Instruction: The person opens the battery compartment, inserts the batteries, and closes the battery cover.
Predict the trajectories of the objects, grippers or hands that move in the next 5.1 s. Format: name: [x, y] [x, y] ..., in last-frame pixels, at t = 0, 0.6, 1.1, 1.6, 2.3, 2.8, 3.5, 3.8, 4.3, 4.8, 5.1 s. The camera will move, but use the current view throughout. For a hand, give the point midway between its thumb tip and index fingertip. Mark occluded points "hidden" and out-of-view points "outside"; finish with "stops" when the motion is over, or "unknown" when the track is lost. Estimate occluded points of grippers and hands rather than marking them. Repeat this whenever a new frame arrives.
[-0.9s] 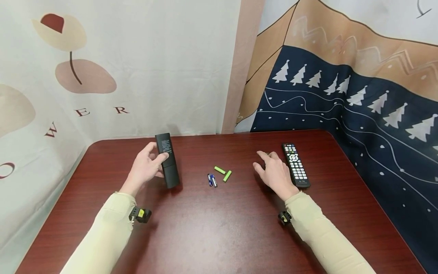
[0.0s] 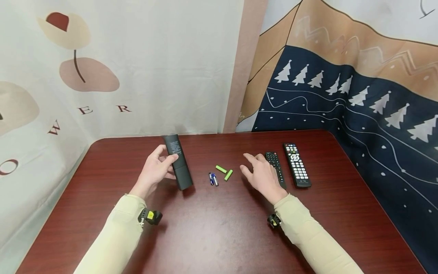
long black remote control: [179, 161] [185, 162] [191, 163] [194, 162] [199, 161] stops
black battery cover: [184, 180] [192, 180] [198, 180] [201, 180] [206, 178] [209, 178] stops
left hand: [170, 154] [176, 154] [182, 155] [184, 155] [189, 152] stops
right hand: [237, 160] [227, 164] [221, 167] [213, 172] [203, 176] stops

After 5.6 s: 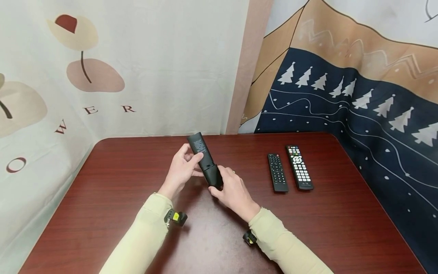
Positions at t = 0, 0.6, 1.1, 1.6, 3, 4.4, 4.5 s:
black battery cover: [215, 177] [221, 175] [230, 173] [237, 172] [250, 173] stops
right hand: [207, 177] [214, 176] [224, 173] [231, 172] [246, 175] stops

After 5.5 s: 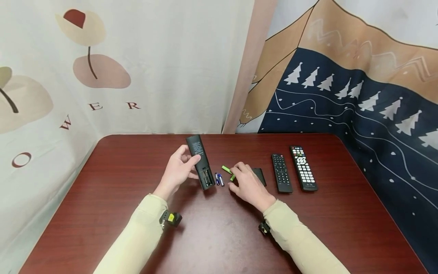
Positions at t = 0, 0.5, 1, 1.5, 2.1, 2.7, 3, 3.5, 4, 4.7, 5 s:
blue and silver battery: [221, 180] [221, 180] [221, 180] [221, 180] [222, 181] [223, 182] [223, 180] [220, 180] [217, 181] [213, 182] [212, 182]
right hand: [225, 179] [216, 180] [215, 180] [214, 181] [215, 184] [216, 183] [216, 182] [214, 181] [210, 181] [205, 183] [204, 182]

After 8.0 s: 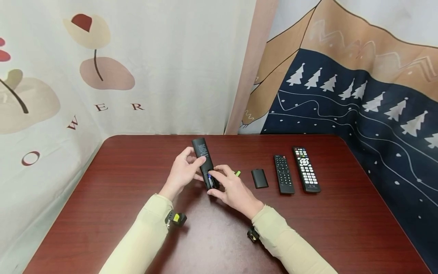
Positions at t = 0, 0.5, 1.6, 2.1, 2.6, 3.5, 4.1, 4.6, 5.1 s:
right hand: [202, 183] [201, 182] [204, 183] [207, 182] [209, 181] stops

